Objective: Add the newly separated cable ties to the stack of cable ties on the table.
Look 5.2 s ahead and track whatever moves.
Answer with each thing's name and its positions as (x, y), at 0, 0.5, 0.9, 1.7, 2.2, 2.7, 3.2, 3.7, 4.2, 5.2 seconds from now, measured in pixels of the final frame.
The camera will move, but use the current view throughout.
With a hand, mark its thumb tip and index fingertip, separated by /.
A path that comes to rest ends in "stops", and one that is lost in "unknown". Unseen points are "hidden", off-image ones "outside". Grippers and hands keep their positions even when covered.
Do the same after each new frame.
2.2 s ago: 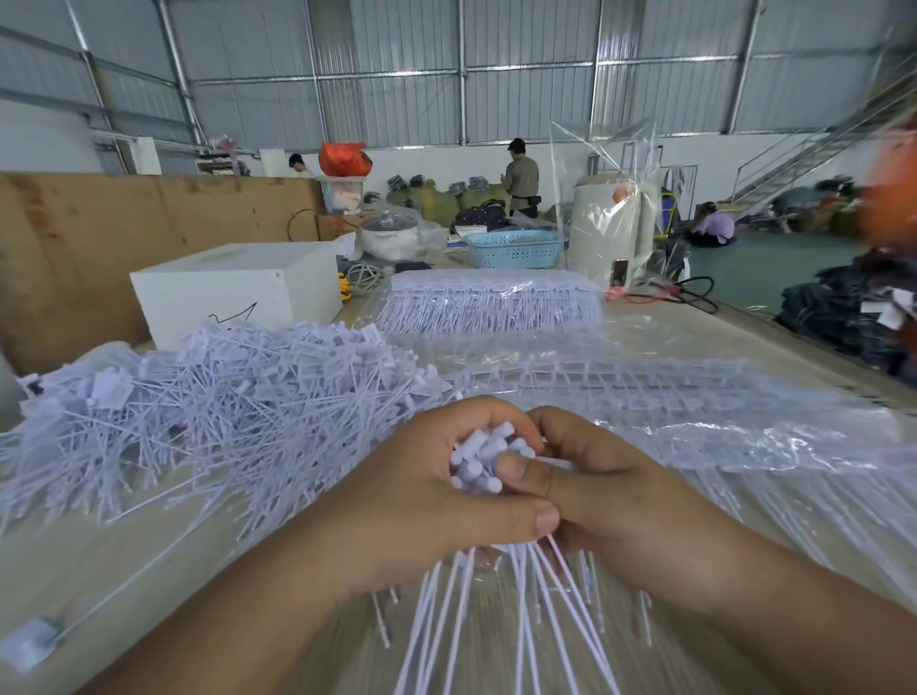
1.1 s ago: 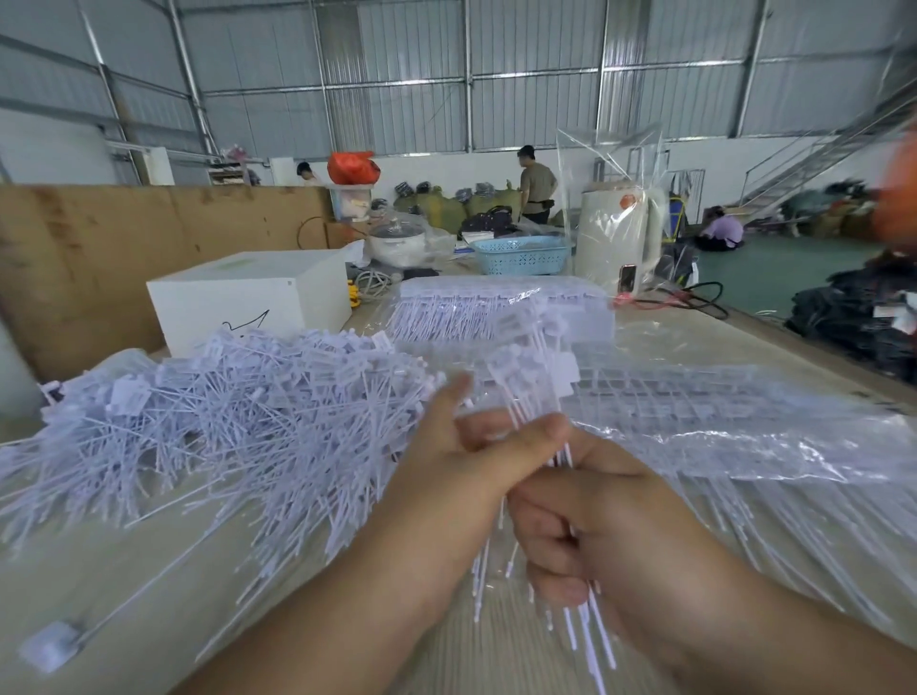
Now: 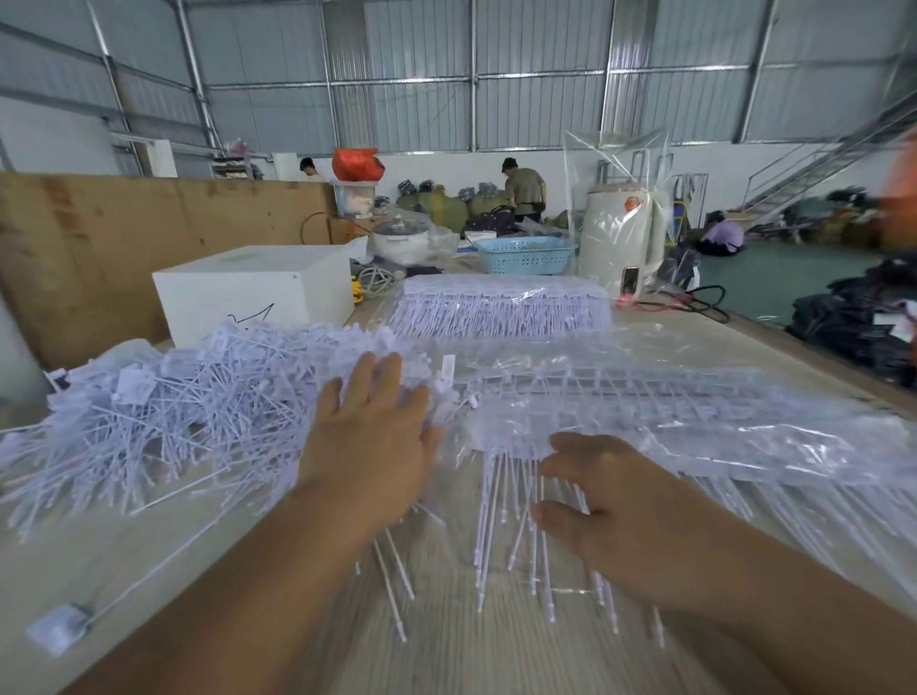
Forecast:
strip of joined white cable ties: hidden (688, 450) (676, 461) (682, 475) (682, 465) (684, 465) (732, 468) (747, 449) (716, 459) (610, 446)
clear plastic bag of cable tie strips: (673, 418) (673, 418) (684, 419) (685, 418) (699, 421) stops
left hand: (437, 414)/(425, 366) (534, 453)/(490, 472) (512, 483)/(475, 510) (517, 478)/(494, 486) (491, 473)/(495, 451) (510, 480)/(521, 437) (516, 485)/(508, 464) (506, 468)/(497, 423) (554, 463)/(536, 438) (449, 398)/(446, 406)
right hand: (525, 492)/(530, 463) (557, 516)/(526, 501) (550, 459)/(549, 400) (547, 485)/(521, 444) (531, 492)/(530, 459) (538, 469)/(525, 465) (541, 447)/(567, 464) (561, 438)/(546, 439) (539, 459)/(537, 478) (609, 412)/(629, 307)

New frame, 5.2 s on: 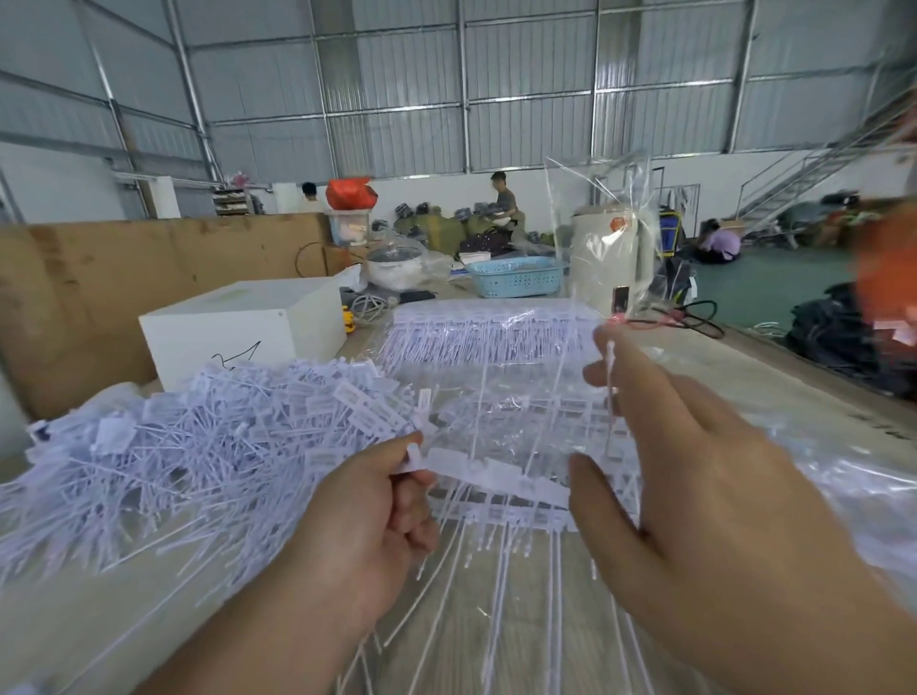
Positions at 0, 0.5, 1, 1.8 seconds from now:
strip of joined white cable ties: (587, 494) (534, 479) (624, 481) (592, 400)
left hand: (425, 444)/(419, 456) (402, 445)/(400, 469) (384, 420)/(384, 449) (327, 367)/(353, 423)

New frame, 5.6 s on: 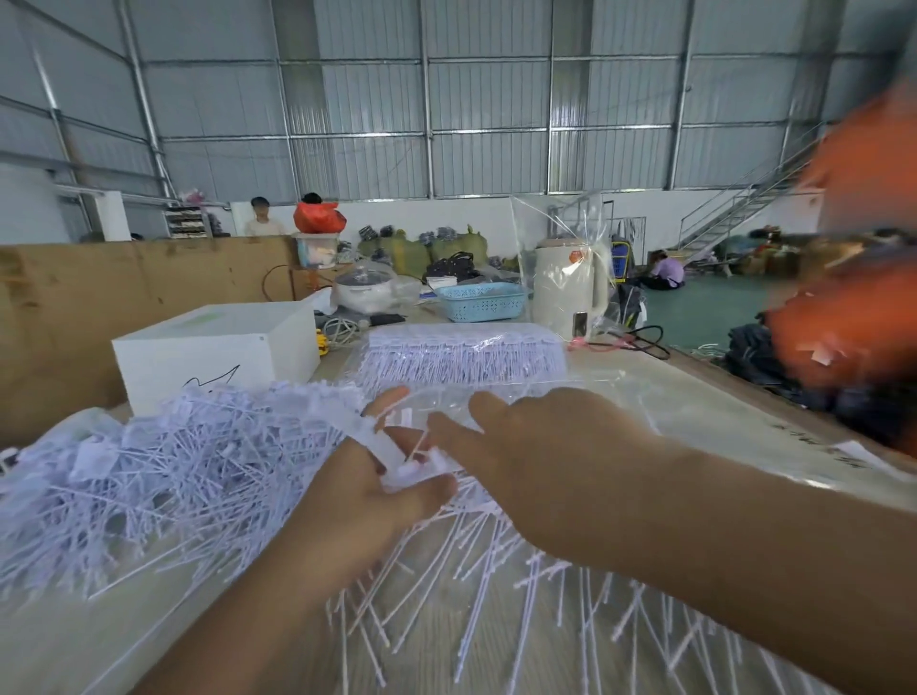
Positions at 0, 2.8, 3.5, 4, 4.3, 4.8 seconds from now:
strip of joined white cable ties: (437, 461) (466, 481) (500, 485) (501, 477) (512, 523) (506, 489)
bundle of white cable ties: hidden hidden hidden hidden (419, 535) (443, 525)
left hand: (476, 479)/(434, 410) (436, 515)/(435, 537) (487, 502)/(464, 494) (443, 506)/(430, 496) (473, 505)/(459, 561) (485, 465)/(457, 535)
right hand: (492, 466)/(429, 403) (542, 424)/(500, 415) (487, 489)/(489, 491) (504, 486)/(491, 476) (489, 546)/(482, 520) (480, 504)/(495, 510)

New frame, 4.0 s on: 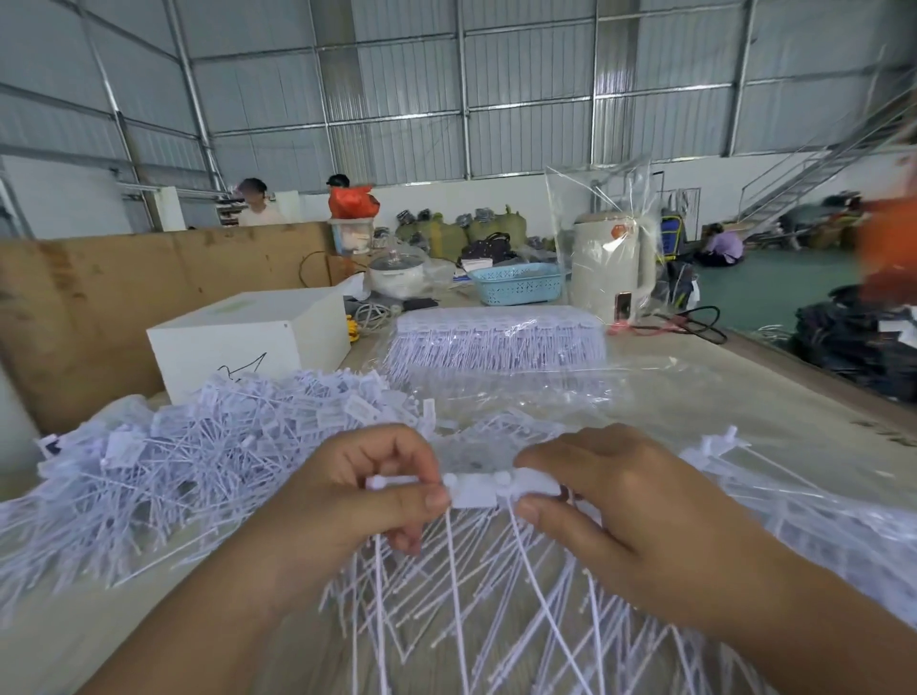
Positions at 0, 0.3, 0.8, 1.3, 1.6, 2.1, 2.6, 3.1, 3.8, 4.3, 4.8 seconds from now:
strip of joined white cable ties: (516, 487) (528, 541) (521, 503) (525, 532) (537, 550) (527, 499) (588, 418) (548, 536) (535, 484) (548, 541) (547, 530)
bundle of white cable ties: hidden (415, 556) (444, 544) (429, 570) (439, 585) (437, 557) (400, 478) (449, 575) (462, 547) (475, 582) (460, 581)
left hand: (446, 521)/(434, 507) (479, 523)/(461, 588) (493, 476)/(463, 554) (509, 527)/(545, 491) (505, 587)/(491, 586) (485, 498)/(454, 563) (396, 399)/(395, 465) (506, 550)/(534, 537) (536, 503)/(457, 544) (522, 604)/(547, 539) (529, 587)/(480, 581)
right hand: (518, 500)/(508, 482) (502, 566)/(497, 532) (489, 520)/(511, 523) (482, 558)/(472, 522) (487, 594)/(493, 545) (507, 507)/(540, 523) (582, 412)/(592, 455) (494, 567)/(519, 571) (501, 474)/(554, 522) (493, 545)/(465, 513) (509, 545)/(562, 561)

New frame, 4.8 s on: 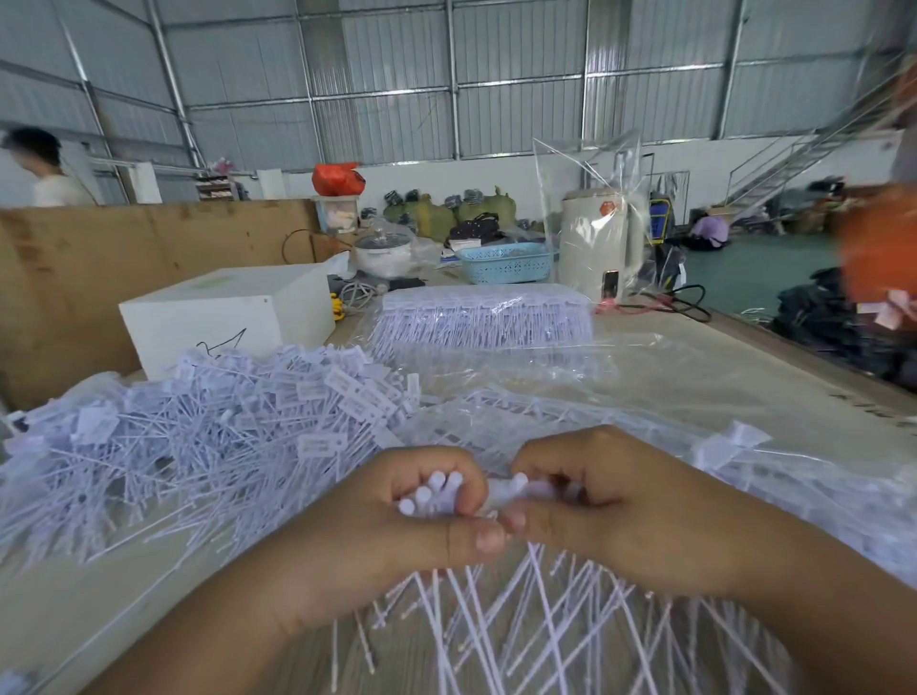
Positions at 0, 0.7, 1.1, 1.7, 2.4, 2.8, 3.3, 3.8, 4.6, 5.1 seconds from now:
strip of joined white cable ties: (530, 490) (517, 489) (544, 491) (584, 395) (530, 522) (518, 458) (514, 474) (491, 540) (554, 429) (541, 530)
bundle of white cable ties: (441, 537) (438, 528) (453, 544) (430, 482) (450, 555) (433, 497) (428, 492) (409, 559) (435, 497) (426, 583)
left hand: (511, 542)/(462, 538) (485, 557)/(529, 480) (524, 574)/(523, 535) (489, 445)/(438, 460) (520, 583)/(518, 559) (488, 491)/(456, 482) (484, 488)/(480, 470) (456, 613)/(491, 574) (499, 484)/(485, 463) (448, 632)/(533, 565)
right hand: (492, 505)/(545, 521) (489, 488)/(485, 478) (486, 509)/(505, 523) (538, 368)/(562, 430) (479, 524)/(441, 443) (473, 470)/(539, 495) (476, 492)/(465, 407) (437, 570)/(475, 541) (521, 433)/(529, 425) (454, 584)/(443, 451)

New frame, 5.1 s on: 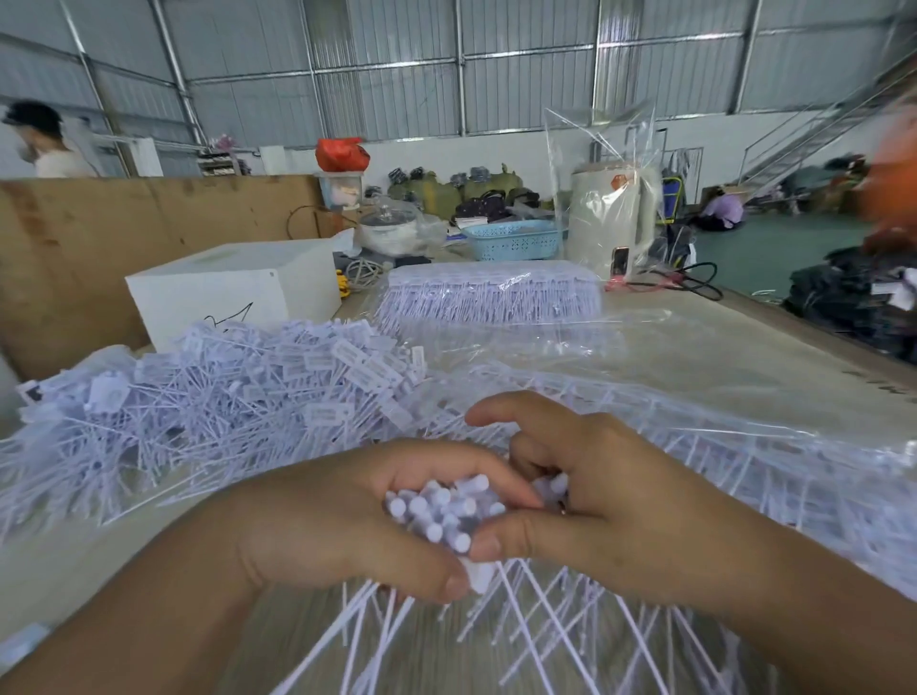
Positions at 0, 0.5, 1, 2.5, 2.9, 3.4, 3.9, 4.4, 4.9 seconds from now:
strip of joined white cable ties: (552, 492) (533, 444) (546, 399) (549, 401) (535, 444) (545, 482) (543, 491) (525, 486) (542, 435)
bundle of white cable ties: (437, 542) (427, 491) (463, 461) (440, 442) (453, 476) (449, 518) (450, 531) (440, 516) (441, 492)
left hand: (458, 589)/(543, 526) (482, 507)/(484, 467) (503, 466)/(502, 428) (509, 412)/(478, 391) (531, 490)/(516, 459) (504, 552)/(522, 511) (504, 561)/(522, 519) (485, 553)/(500, 520) (488, 518)/(499, 480)
right hand: (465, 542)/(453, 415) (504, 487)/(555, 480) (490, 405)/(580, 446) (524, 409)/(528, 402) (495, 485)/(500, 423) (470, 565)/(480, 429) (451, 585)/(461, 416) (508, 461)/(525, 503) (519, 438)/(552, 485)

